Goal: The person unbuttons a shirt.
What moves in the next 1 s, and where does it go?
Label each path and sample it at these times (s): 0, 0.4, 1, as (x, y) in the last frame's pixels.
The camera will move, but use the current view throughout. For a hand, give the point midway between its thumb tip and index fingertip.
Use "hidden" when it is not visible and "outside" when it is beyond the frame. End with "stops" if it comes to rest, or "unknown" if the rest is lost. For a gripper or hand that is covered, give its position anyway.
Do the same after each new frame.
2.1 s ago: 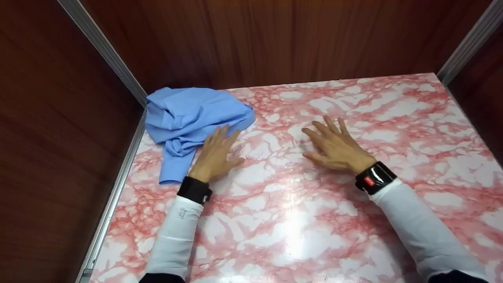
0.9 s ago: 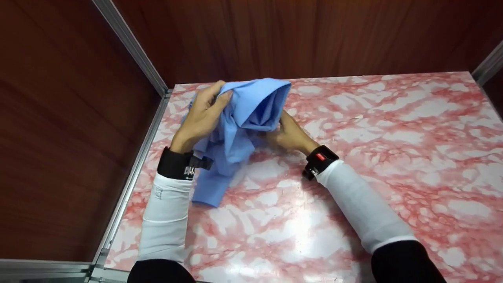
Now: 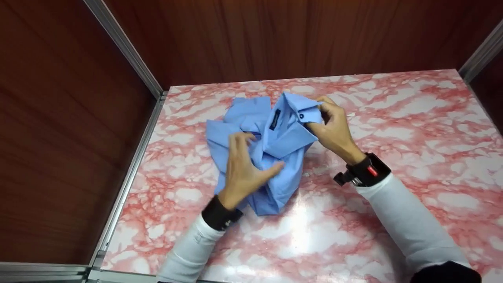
light blue button-up shirt: (263, 149) (275, 147) (279, 148)
left hand: (275, 149) (279, 161) (240, 101)
right hand: (309, 115) (333, 119) (348, 131)

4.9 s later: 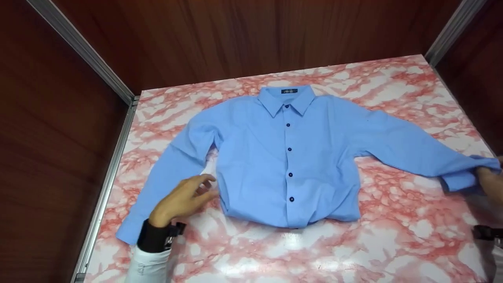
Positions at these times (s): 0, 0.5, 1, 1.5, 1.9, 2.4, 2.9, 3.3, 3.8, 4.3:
light blue button-up shirt: (289, 159) (290, 160) (291, 161) (289, 162) (291, 165) (292, 177) (291, 170) (287, 160) stops
left hand: (219, 183) (233, 164) (240, 165) (238, 173) (229, 158) (233, 167) (246, 147) (241, 133) (286, 154) (288, 156)

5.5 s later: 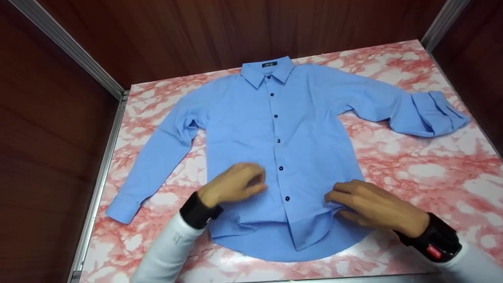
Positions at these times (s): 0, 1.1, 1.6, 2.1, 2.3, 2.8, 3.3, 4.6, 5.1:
left hand: (269, 186) (260, 219) (253, 222) (257, 233) (268, 236) (273, 235) (273, 192) (260, 82) (273, 76)
right hand: (335, 206) (334, 222) (313, 236) (311, 229) (301, 234) (310, 218) (309, 193) (278, 76) (281, 75)

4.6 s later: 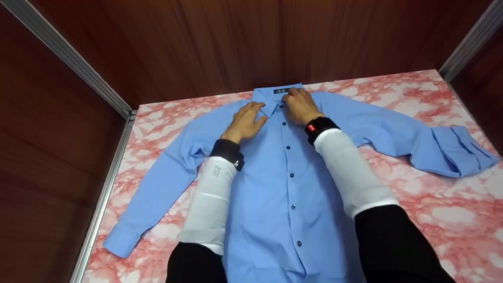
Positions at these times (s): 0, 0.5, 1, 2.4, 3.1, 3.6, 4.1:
light blue button-up shirt: (291, 177) (292, 178) (294, 198) (295, 203) stops
left hand: (271, 108) (285, 104) (296, 140) (295, 142) (297, 152) (300, 159) (298, 157)
right hand: (290, 103) (294, 104) (301, 133) (300, 143) (301, 148) stops

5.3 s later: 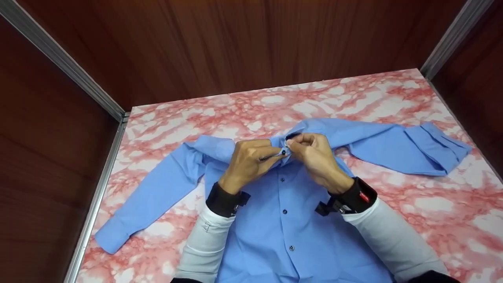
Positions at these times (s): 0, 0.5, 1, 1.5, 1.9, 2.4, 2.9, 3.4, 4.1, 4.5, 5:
left hand: (287, 152) (265, 131) (281, 138) (280, 145) (282, 146) (281, 150) (281, 145) (284, 142) (290, 145) (268, 139) (268, 133)
right hand: (291, 142) (305, 126) (304, 125) (292, 130) (286, 139) (284, 142) (287, 139) (290, 135) (288, 136) (303, 121) (316, 110)

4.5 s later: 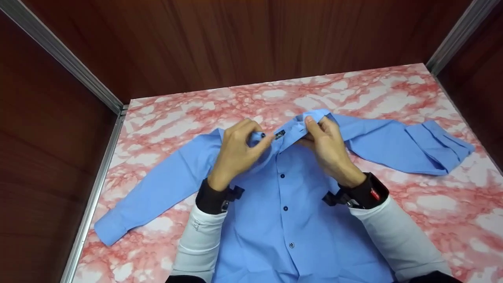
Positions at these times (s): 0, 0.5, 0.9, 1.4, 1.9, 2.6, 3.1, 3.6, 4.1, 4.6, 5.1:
left hand: (269, 135) (269, 129) (282, 143) (282, 145) (286, 144) (282, 141) (289, 142) (293, 145) (285, 142) (246, 127) (283, 135)
right hand: (306, 117) (319, 106) (318, 110) (310, 115) (292, 137) (291, 139) (292, 138) (289, 136) (297, 124) (323, 101) (321, 106)

